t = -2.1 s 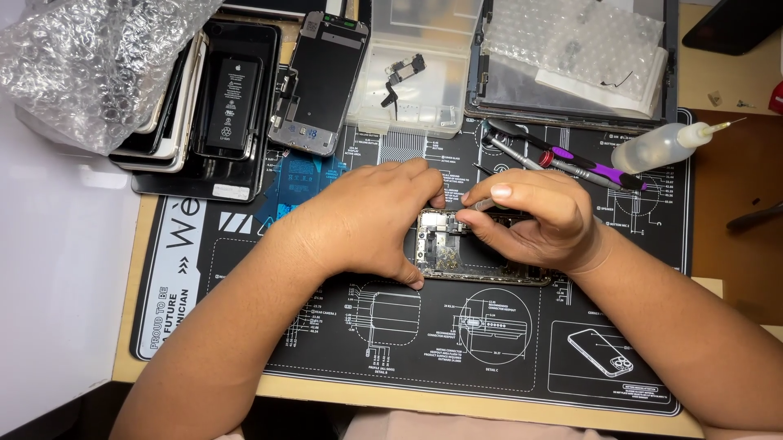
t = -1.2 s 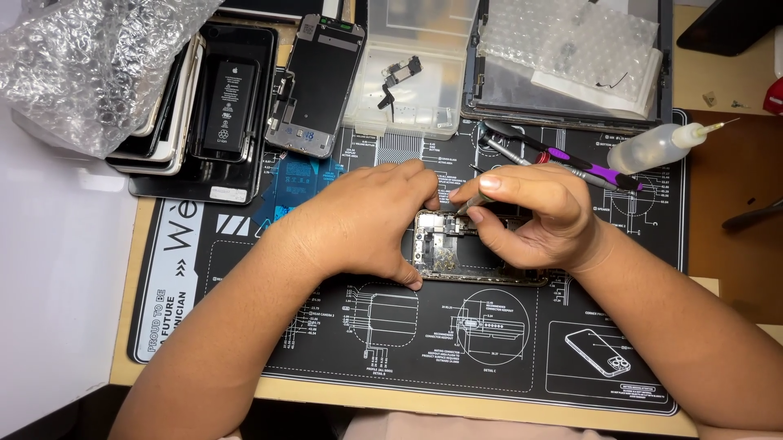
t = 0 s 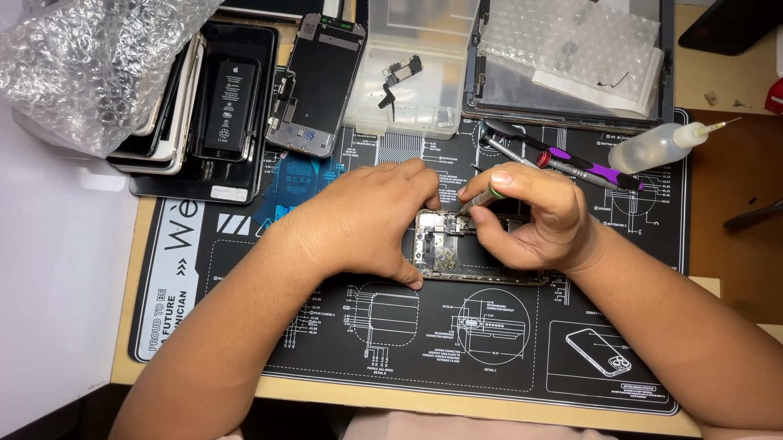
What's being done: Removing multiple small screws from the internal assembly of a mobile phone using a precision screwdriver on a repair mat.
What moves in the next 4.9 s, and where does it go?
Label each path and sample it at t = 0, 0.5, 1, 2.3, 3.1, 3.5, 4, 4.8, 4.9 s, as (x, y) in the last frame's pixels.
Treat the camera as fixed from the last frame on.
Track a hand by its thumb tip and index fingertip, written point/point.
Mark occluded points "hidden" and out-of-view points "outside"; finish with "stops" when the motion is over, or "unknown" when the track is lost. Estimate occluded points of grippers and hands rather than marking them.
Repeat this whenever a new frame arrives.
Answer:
green-capped precision screwdriver: (480, 200) (476, 204) (478, 196) (512, 135) (499, 210) (485, 213) (486, 214) (476, 232) (475, 229)
left hand: (415, 291)/(425, 213) (414, 292)/(427, 212) (414, 291)/(425, 213) (426, 187)/(427, 181) (427, 191)/(433, 185) stops
right hand: (475, 209)/(500, 180) (456, 228)/(494, 186) (472, 211)/(500, 172) (484, 155)/(545, 110) (471, 219)/(521, 185) (463, 220)/(498, 197) (464, 220)/(498, 199) (472, 241)/(493, 232) (474, 234)/(494, 227)

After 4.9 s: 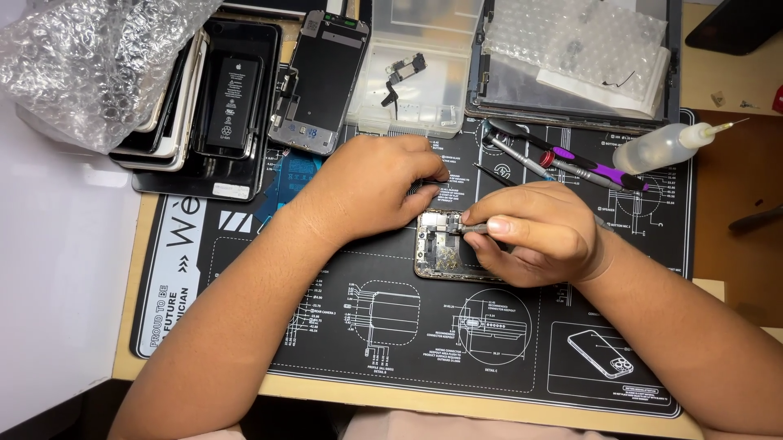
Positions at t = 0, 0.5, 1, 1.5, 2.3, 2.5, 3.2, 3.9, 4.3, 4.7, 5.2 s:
green-capped precision screwdriver: (476, 227) (472, 228) (471, 225) (475, 221) (491, 200) (486, 207) (483, 215) (471, 224) (470, 227) (471, 226) (476, 221)
right hand: (474, 233)/(495, 226) (473, 240)/(491, 228) (467, 231)/(484, 221) (469, 226)/(487, 209) (483, 218)/(517, 165) (475, 222)/(506, 178) (465, 224)/(492, 197) (460, 231)/(484, 218) (465, 233)/(483, 223) (460, 236)/(483, 219) (470, 225)/(489, 209)

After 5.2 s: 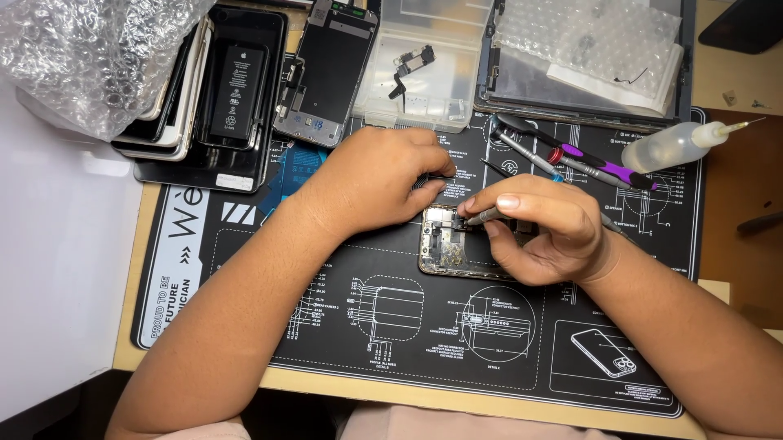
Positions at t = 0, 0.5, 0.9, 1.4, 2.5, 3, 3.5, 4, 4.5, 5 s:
green-capped precision screwdriver: (485, 216) (482, 224) (486, 220) (499, 209) (515, 175) (452, 162) (443, 158) (448, 149) stops
red-capped precision screwdriver: (589, 171) (589, 171) (589, 171) (589, 171) (589, 171) (589, 171) (569, 163) (573, 133) (512, 212) (491, 219)
left hand: (436, 185)/(438, 179) (436, 183)/(438, 177) (436, 185)/(438, 177) (437, 185)/(439, 177) (484, 185)/(486, 171) (386, 168)/(403, 170) (375, 167)/(391, 173) (433, 183)/(417, 183) (431, 191)/(425, 196) (433, 192)/(425, 197)
right hand: (477, 220)/(499, 204) (471, 234)/(497, 219) (487, 225)/(504, 215) (496, 215)/(522, 189) (497, 188)/(552, 155) (584, 149)/(568, 140) (581, 169)/(590, 167) (587, 132)/(596, 118) (502, 220)/(551, 195) (477, 228)/(509, 206)

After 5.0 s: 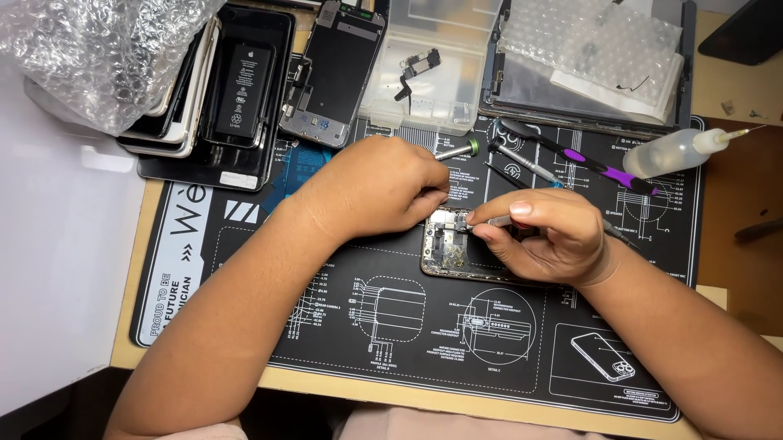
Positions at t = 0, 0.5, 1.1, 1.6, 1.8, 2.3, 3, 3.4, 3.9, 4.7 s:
red-capped precision screwdriver: (499, 220) (497, 225) (500, 226) (511, 219) (518, 213) (505, 215) (507, 213) (514, 207) (546, 155) (539, 142)
left hand: (437, 194)/(429, 199) (436, 194)/(426, 201) (436, 195)/(432, 197) (437, 194)/(435, 196) (436, 193)/(432, 197) (436, 193)/(432, 199) (437, 193)/(433, 195) (437, 192)/(433, 196) (441, 193)/(434, 194) (455, 186)/(437, 186)
right hand: (481, 230)/(514, 208) (480, 229)/(511, 217) (484, 237)/(498, 230) (480, 234)/(501, 227) (486, 240)/(505, 225) (478, 227)/(497, 211) (478, 223)/(499, 203) (489, 220)/(517, 190) (515, 177)/(572, 127) (515, 159)/(567, 117)

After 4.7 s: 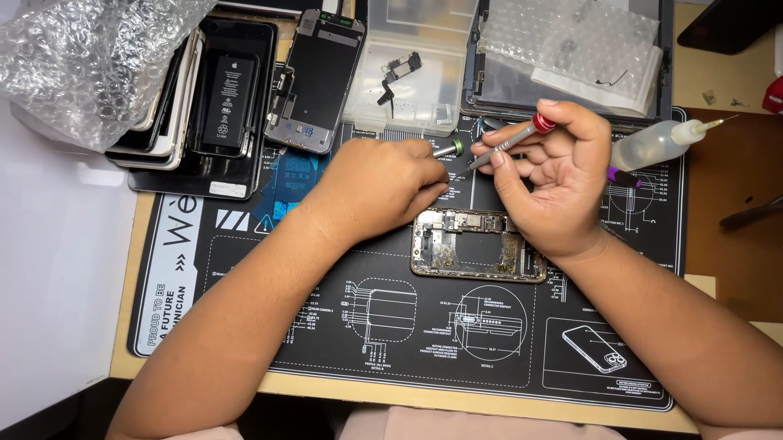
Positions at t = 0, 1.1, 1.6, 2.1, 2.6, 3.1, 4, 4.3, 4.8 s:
red-capped precision screwdriver: (508, 143) (533, 139) (548, 139) (542, 139) (541, 137) (522, 154) (494, 178) stops
left hand: (442, 186)/(424, 187) (453, 165)/(445, 160) (450, 135)/(422, 142) (397, 102)/(407, 117) (396, 114)/(417, 107) (443, 144)/(433, 143) (431, 212)/(435, 211) (432, 213)/(439, 210) (435, 225)/(453, 213)
right hand: (497, 159)/(543, 115) (518, 149)/(584, 120) (533, 144)/(607, 121) (527, 146)/(598, 115) (525, 145)/(594, 115) (510, 162)/(558, 124) (487, 183)/(523, 144) (486, 184)/(522, 142) (489, 184)/(529, 145)

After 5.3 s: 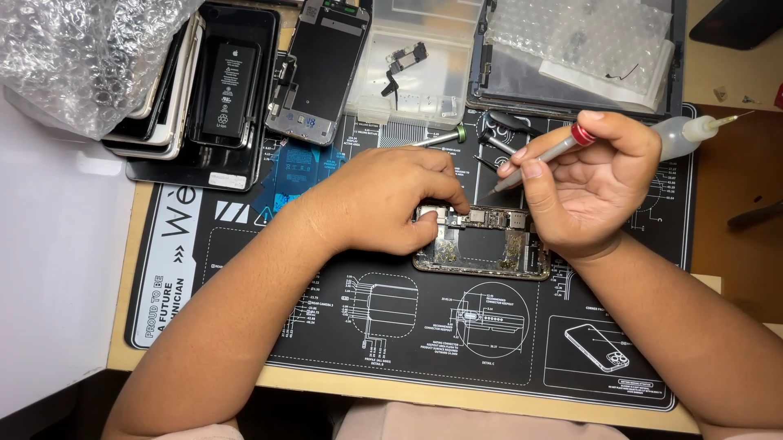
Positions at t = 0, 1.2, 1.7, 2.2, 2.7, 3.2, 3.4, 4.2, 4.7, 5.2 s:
red-capped precision screwdriver: (538, 160) (494, 196) (461, 183) (453, 175) stops
blue-capped precision screwdriver: hidden hidden (541, 185) (552, 179) (536, 145) (489, 204) (486, 202) (481, 202) stops
left hand: (428, 217)/(464, 213) (474, 203)/(477, 185) (424, 184)/(438, 174) (416, 179)/(412, 182) (423, 186)/(406, 182) (415, 187)/(418, 178) stops
right hand: (531, 161)/(585, 126) (483, 204)/(540, 189) (553, 159)/(543, 152) (571, 190)/(591, 195) (512, 163)/(532, 133) (470, 213)/(517, 183) (470, 216)/(508, 185) (462, 212)/(492, 182) (460, 211)/(490, 182) (462, 213)/(491, 189)

